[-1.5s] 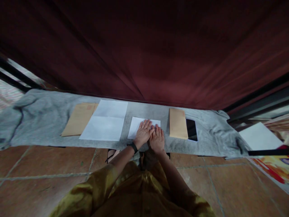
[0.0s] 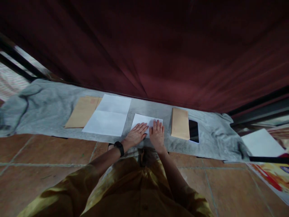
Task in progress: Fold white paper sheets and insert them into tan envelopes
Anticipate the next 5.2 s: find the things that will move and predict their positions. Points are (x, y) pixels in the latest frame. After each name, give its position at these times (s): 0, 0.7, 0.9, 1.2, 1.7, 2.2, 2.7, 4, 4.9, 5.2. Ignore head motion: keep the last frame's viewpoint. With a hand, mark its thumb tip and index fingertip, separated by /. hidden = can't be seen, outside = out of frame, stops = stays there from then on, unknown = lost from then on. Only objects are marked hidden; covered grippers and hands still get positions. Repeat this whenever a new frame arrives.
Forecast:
left hand: (146, 134)/(148, 128) (145, 134)/(147, 127) (145, 134)/(147, 126) (145, 133)/(146, 125) (146, 127)/(144, 118) (142, 125)/(139, 116) (139, 129)/(139, 120) (144, 133)/(150, 128) (143, 131)/(142, 129) (142, 130)/(141, 129)
right hand: (151, 129)/(154, 122) (149, 126)/(150, 119) (150, 125)/(152, 119) (153, 126)/(156, 120) (153, 126)/(156, 120) (153, 127)/(156, 120) (153, 127)/(156, 120) (158, 135)/(159, 128) (159, 137)/(165, 128) (159, 143)/(153, 134)

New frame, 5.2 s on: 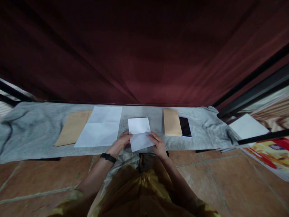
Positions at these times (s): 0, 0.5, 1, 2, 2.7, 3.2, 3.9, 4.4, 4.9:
left hand: (135, 135)/(134, 134) (140, 140)/(141, 134) (134, 152)/(138, 142) (129, 141)/(134, 138) (131, 137)/(130, 142) (131, 132)/(131, 136) (131, 129)/(129, 132) stops
right hand: (154, 145)/(148, 137) (152, 147)/(145, 140) (152, 148)/(145, 141) (152, 139)/(147, 136) (149, 135)/(149, 138) (150, 130)/(149, 134) (149, 129)/(150, 131) (149, 128)/(150, 130) (148, 127)/(150, 128)

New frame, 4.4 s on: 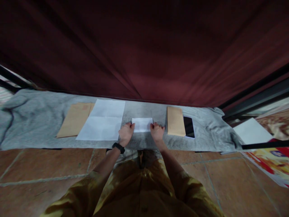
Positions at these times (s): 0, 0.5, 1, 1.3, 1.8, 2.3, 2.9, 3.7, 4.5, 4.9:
left hand: (134, 125)/(131, 127) (134, 124)/(130, 126) (134, 124)/(130, 126) (134, 124)/(130, 124) (143, 134)/(142, 126) (140, 137)/(143, 129) (138, 135)/(137, 126) (143, 127)/(140, 120) (139, 135)/(139, 127) (134, 134)/(142, 129)
right hand: (152, 125)/(153, 127) (151, 124)/(153, 126) (152, 124)/(153, 125) (151, 124)/(153, 124) (151, 124)/(153, 124) (136, 127)/(137, 121) (144, 129)/(146, 121) (147, 129)/(151, 121) stops

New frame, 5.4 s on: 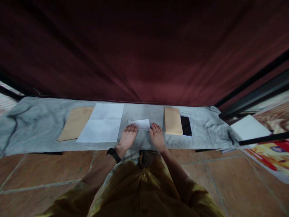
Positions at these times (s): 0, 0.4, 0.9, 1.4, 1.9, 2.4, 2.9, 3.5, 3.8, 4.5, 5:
folded white paper sheet: (139, 125) (141, 123) (141, 130) (140, 131) (141, 131) (141, 130) (141, 130) (141, 130) (141, 131) (138, 133) (141, 129)
left hand: (133, 133)/(138, 129) (133, 128)/(135, 129) (138, 133)/(136, 135) (136, 132)/(135, 133) (135, 129)/(135, 130) (134, 123)/(133, 127) (138, 142)/(140, 135) (138, 149)/(137, 139) (135, 129)/(136, 123) (130, 127)/(129, 127) (133, 133)/(131, 132)
right hand: (151, 131)/(152, 125) (154, 127)/(151, 124) (146, 134)/(144, 135) (144, 137)/(143, 130) (136, 148)/(134, 139) (137, 149)/(134, 141) (142, 143)/(139, 137) (146, 141)/(147, 133) (146, 139)/(147, 132) (150, 136)/(149, 130) (136, 138)/(136, 131)

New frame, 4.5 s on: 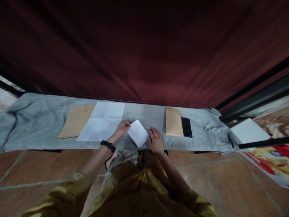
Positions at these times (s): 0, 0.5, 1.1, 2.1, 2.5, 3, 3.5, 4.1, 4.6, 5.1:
folded white paper sheet: (138, 133) (141, 129) (141, 130) (140, 130) (140, 130) (140, 130) (141, 130) (141, 130) (143, 132) (143, 132)
left hand: (131, 127)/(130, 127) (133, 133)/(132, 132) (131, 134)/(131, 132) (139, 145)/(137, 135) (141, 137)/(139, 128) (139, 137)/(138, 128) (134, 136)/(134, 128) (132, 137)/(131, 129) (133, 133)/(130, 128) (136, 134)/(135, 133)
right hand: (150, 137)/(149, 131) (136, 138)/(136, 131) (146, 133)/(148, 126) (147, 134)/(148, 126) (146, 132)/(147, 126) (144, 131)/(145, 124) (150, 132)/(151, 124) (153, 133)/(153, 126) (144, 140)/(143, 132) (141, 142)/(142, 133)

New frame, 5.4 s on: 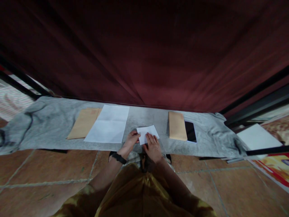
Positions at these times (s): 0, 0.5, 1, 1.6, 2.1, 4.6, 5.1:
folded white paper sheet: (148, 134) (150, 128) (147, 134) stops
left hand: (142, 135)/(140, 135) (140, 131)/(139, 132) (137, 136)/(138, 131) (151, 148)/(149, 136) (146, 149)/(142, 136) unknown
right hand: (145, 144)/(145, 135) (154, 133)/(149, 130) (154, 137)/(156, 139) (154, 139)/(155, 140) (154, 140)/(157, 142) (158, 140)/(158, 142) (159, 140)/(158, 142)

